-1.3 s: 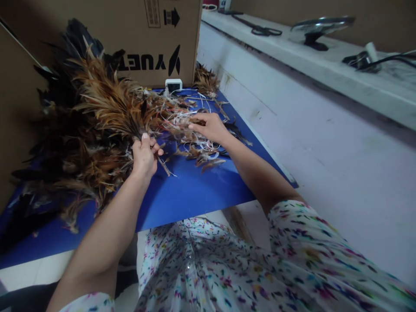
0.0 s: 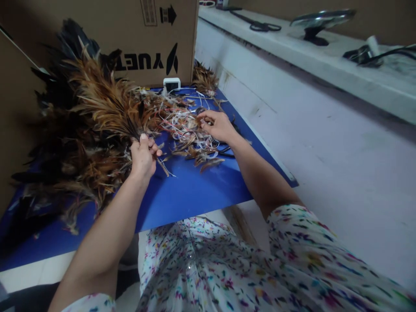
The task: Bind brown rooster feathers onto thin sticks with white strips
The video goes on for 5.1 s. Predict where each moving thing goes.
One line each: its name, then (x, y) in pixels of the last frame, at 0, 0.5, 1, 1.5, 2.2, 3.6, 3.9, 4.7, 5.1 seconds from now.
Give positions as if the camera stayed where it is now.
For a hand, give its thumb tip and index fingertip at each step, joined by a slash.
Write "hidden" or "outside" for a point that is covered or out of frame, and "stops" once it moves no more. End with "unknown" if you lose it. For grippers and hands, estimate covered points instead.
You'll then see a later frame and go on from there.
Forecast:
brown and black feather bundle on a stick: (112, 101) (113, 102) (119, 106) (118, 107) (117, 105) stops
tangle of white and pink strips: (185, 127) (185, 126) (187, 127) (186, 127) (184, 118) (192, 137) (190, 135) stops
right hand: (203, 125)/(196, 120) (200, 118)/(200, 120) (209, 113)/(205, 110) (179, 105)/(178, 102) (185, 98)/(186, 101) (189, 122)/(189, 119) (190, 111)/(189, 110) (195, 134)/(186, 135) (190, 143)/(189, 142)

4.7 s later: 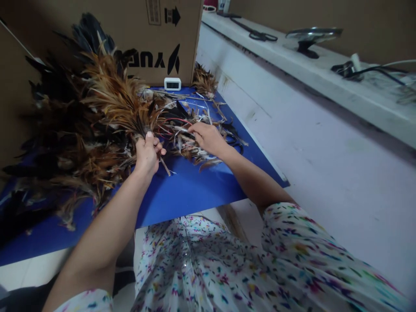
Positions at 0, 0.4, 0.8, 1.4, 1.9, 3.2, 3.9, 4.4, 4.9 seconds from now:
tangle of white and pink strips: (187, 135) (187, 134) (187, 132) (195, 129) (201, 127) (191, 134) stops
long white strip: hidden hidden hidden hidden hidden (194, 98) (176, 95) (200, 102) (198, 79)
right hand: (195, 133)/(186, 133) (190, 141)/(189, 141) (195, 134)/(191, 133) (184, 150)/(180, 150) (182, 149)/(181, 148) (209, 111)/(207, 113) (197, 110)/(197, 110) (210, 124)/(210, 124) (207, 114)/(208, 114)

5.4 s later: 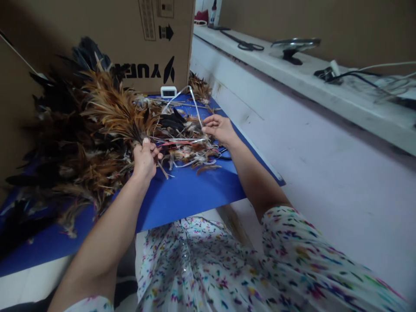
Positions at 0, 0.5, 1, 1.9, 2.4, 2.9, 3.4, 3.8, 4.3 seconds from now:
long white strip: (190, 87) (188, 97) (195, 116) stops
right hand: (202, 130)/(205, 123) (204, 131)/(201, 129) (205, 129)/(200, 127) (184, 156)/(179, 153) (186, 146)/(178, 143) (179, 137)/(173, 135) (183, 136)/(175, 138) (181, 137)/(176, 138) (178, 144)/(177, 142)

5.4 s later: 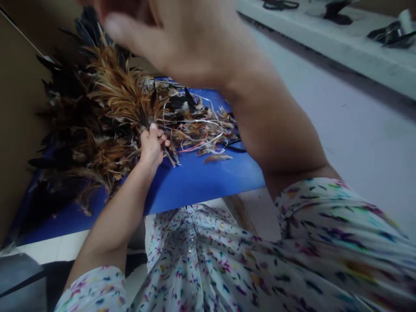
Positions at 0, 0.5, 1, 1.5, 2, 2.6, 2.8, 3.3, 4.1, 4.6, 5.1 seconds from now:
brown and black feather bundle on a stick: (124, 85) (123, 87) (123, 85) (123, 86) (123, 86) (123, 86) (122, 85) (120, 85) (137, 88) (174, 83) (185, 86)
tangle of white and pink strips: (194, 134) (194, 134) (194, 134) (194, 134) (194, 134) (194, 134) (189, 130) (188, 115) (206, 116) stops
black-handled scissors: (233, 146) (234, 144) (234, 143) (237, 145) (241, 142) stops
left hand: (155, 120)/(155, 130) (157, 118)/(155, 130) (156, 119)/(156, 131) (156, 118)/(156, 130) (155, 118)/(156, 130) (156, 118)/(156, 130) (156, 117)/(156, 131) (154, 117)/(154, 129) (165, 121)/(165, 132) (192, 133)/(184, 140) (193, 139)/(186, 142)
right hand: (108, 19)/(111, 43) (201, 138)/(196, 139) (236, 150)/(231, 147) (246, 151)/(238, 145) (225, 164)/(219, 149) (206, 144)/(202, 146) (198, 138)/(194, 139) (186, 132)/(182, 129) (179, 138)/(177, 137) (180, 131)/(184, 133) (184, 136)/(185, 133)

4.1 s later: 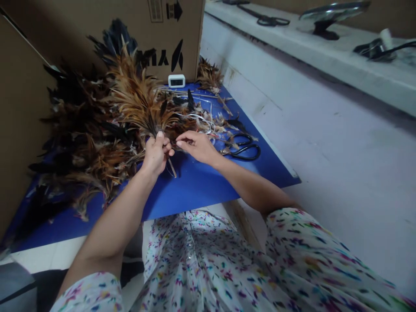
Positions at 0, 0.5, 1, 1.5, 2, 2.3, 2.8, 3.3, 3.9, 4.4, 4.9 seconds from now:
brown and black feather bundle on a stick: (138, 96) (173, 92) (183, 95) (185, 103) (187, 104) (189, 105) (188, 100) (171, 91) (147, 91) (143, 92) (142, 90)
left hand: (164, 128)/(164, 138) (189, 139)/(182, 146) (191, 145)/(184, 148) (190, 148)/(184, 150) (189, 149)/(184, 151) (189, 149)/(183, 153) (188, 148)/(181, 152) (185, 141)/(177, 148) (174, 131)/(168, 140) (171, 129)/(166, 139) (170, 128)/(165, 138)
right hand: (177, 143)/(176, 143) (178, 137)/(183, 139) (182, 142)/(183, 139) (180, 143)/(182, 141) (180, 145)/(181, 143) (181, 149)/(184, 143) (181, 147)/(184, 141) (178, 138)/(178, 138) (199, 137)/(200, 132) (202, 129)/(200, 128) (186, 145)/(183, 146)

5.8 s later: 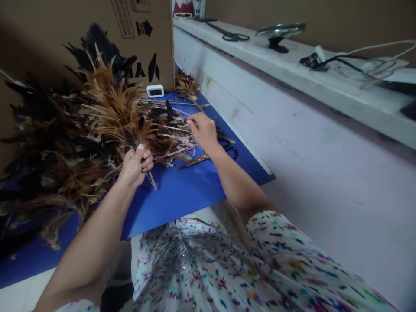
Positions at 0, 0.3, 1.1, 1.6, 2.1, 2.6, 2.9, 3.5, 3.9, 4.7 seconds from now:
brown and black feather bundle on a stick: (117, 103) (117, 103) (117, 104) (116, 104) (114, 107) (104, 105) (100, 105) stops
tangle of white and pink strips: (177, 140) (177, 140) (177, 140) (177, 140) (177, 140) (173, 138) (172, 137) (171, 135) (168, 140) (169, 145)
small brown feather: hidden (196, 128) (188, 116) (189, 125) hidden hidden hidden hidden hidden hidden
left hand: (149, 141)/(145, 150) (150, 141)/(145, 151) (148, 142)/(145, 152) (147, 142)/(144, 152) (145, 140)/(140, 152) (137, 136)/(133, 147) stops
right hand: (189, 122)/(185, 124) (197, 134)/(199, 132) (188, 126)/(192, 128) (190, 127)/(185, 124) (171, 144)/(170, 144) (165, 155)/(165, 156) (171, 150)/(168, 150) (181, 140)/(177, 136) (173, 152)/(173, 146) (165, 148)/(162, 144)

